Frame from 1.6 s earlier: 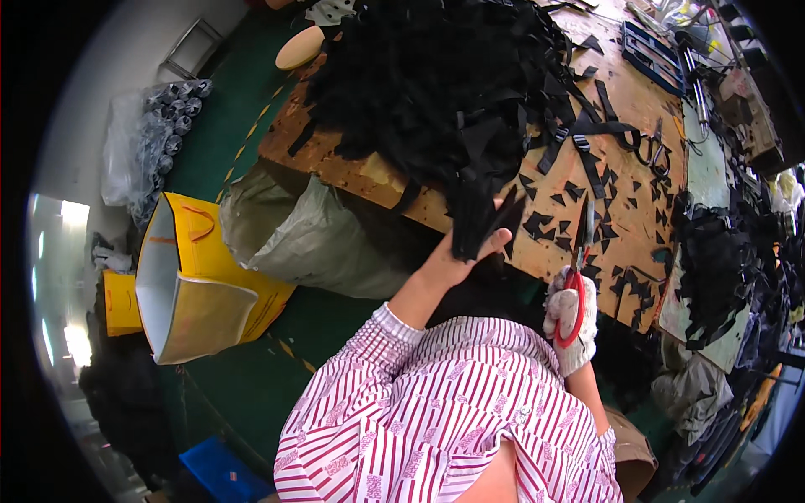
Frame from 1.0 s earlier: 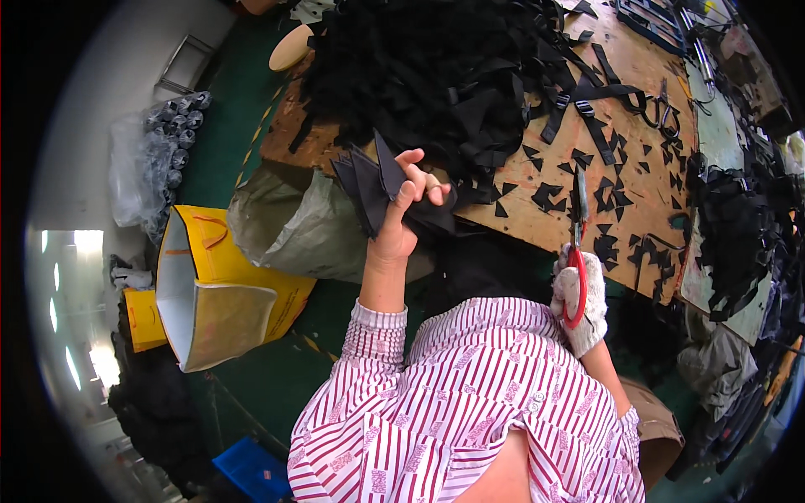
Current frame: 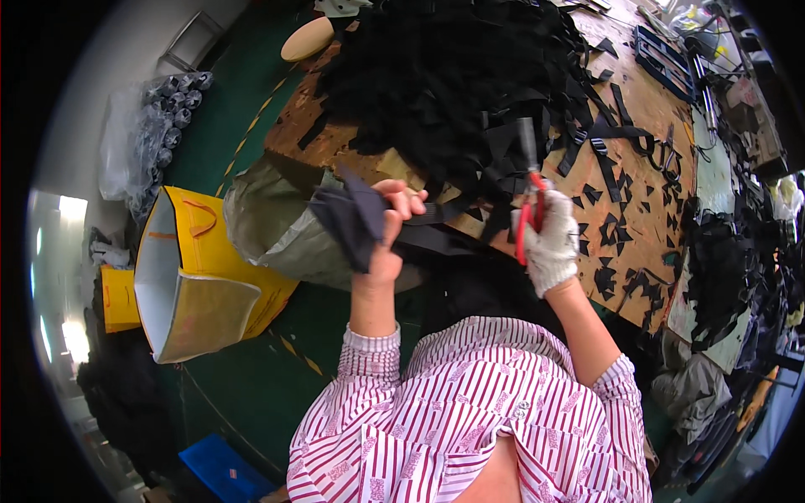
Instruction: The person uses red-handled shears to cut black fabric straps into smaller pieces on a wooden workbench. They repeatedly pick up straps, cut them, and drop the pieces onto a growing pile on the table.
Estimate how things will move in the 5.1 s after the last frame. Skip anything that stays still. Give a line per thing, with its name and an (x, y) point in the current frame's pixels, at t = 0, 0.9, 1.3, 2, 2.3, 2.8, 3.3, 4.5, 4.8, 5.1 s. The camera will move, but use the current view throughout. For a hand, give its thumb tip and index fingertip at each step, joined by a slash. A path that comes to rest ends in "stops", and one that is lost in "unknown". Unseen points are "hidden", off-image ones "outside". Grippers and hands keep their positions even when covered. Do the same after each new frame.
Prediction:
red-handled shears: (533, 186) (590, 222) (565, 248) (546, 249) (547, 249) (557, 246) (595, 226) (588, 242) (585, 244) (587, 228)
bundle of black fabric straps: (355, 220) (498, 241) (461, 209) (484, 213) (488, 211) (508, 217) (544, 261) (456, 199) (444, 196) (434, 178)
left hand: (400, 218)/(404, 190) (514, 227)/(533, 214) (492, 215)/(488, 198) (517, 226)/(509, 213) (513, 217)/(509, 216) (520, 231)/(517, 222) (546, 267)/(553, 244) (427, 201)/(448, 182) (427, 198)/(437, 178) (468, 200)/(475, 175)
right hand: (518, 212)/(543, 188) (561, 248)/(564, 229) (545, 284)/(565, 260) (530, 287)/(551, 258) (530, 286)/(550, 260) (538, 278)/(553, 258) (567, 250)/(580, 237) (565, 271)/(576, 265) (560, 272)/(573, 266) (559, 258)/(573, 243)

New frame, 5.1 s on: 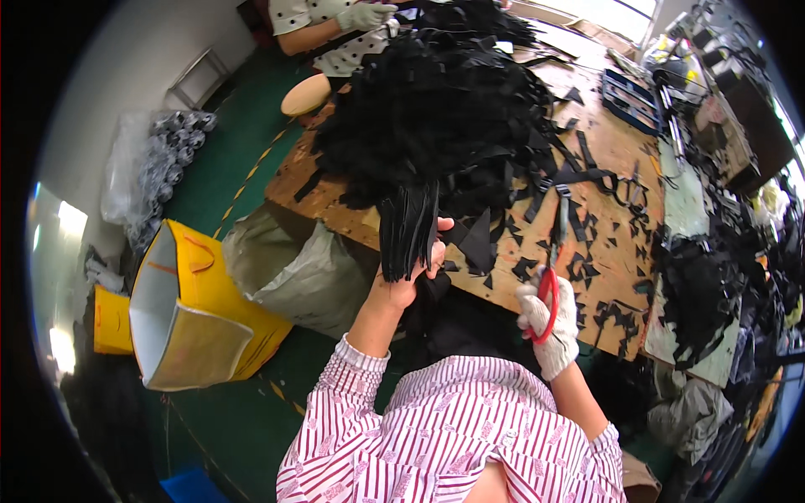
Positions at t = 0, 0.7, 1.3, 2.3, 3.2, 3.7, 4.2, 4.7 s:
red-handled shears: (551, 267) (554, 262) (563, 266) (518, 299) (524, 292) (547, 271) (555, 272) (599, 297)
bundle of black fabric straps: (409, 229) (461, 261) (489, 289) (446, 250) (476, 264) (481, 275) (515, 310) (276, 182)
left hand: (437, 247)/(445, 225) (482, 278)/(490, 260) (490, 281)/(503, 272) (480, 252)/(473, 240) (490, 283)/(483, 267) (485, 292)/(490, 267) (512, 314)/(521, 287) (316, 167)/(318, 138)
right hand: (525, 296)/(539, 282) (523, 295)/(540, 282) (537, 294)/(544, 276) (508, 343)/(528, 303) (513, 329)/(530, 303) (524, 308)/(540, 287) (534, 302)/(545, 289) (571, 316)/(580, 311)

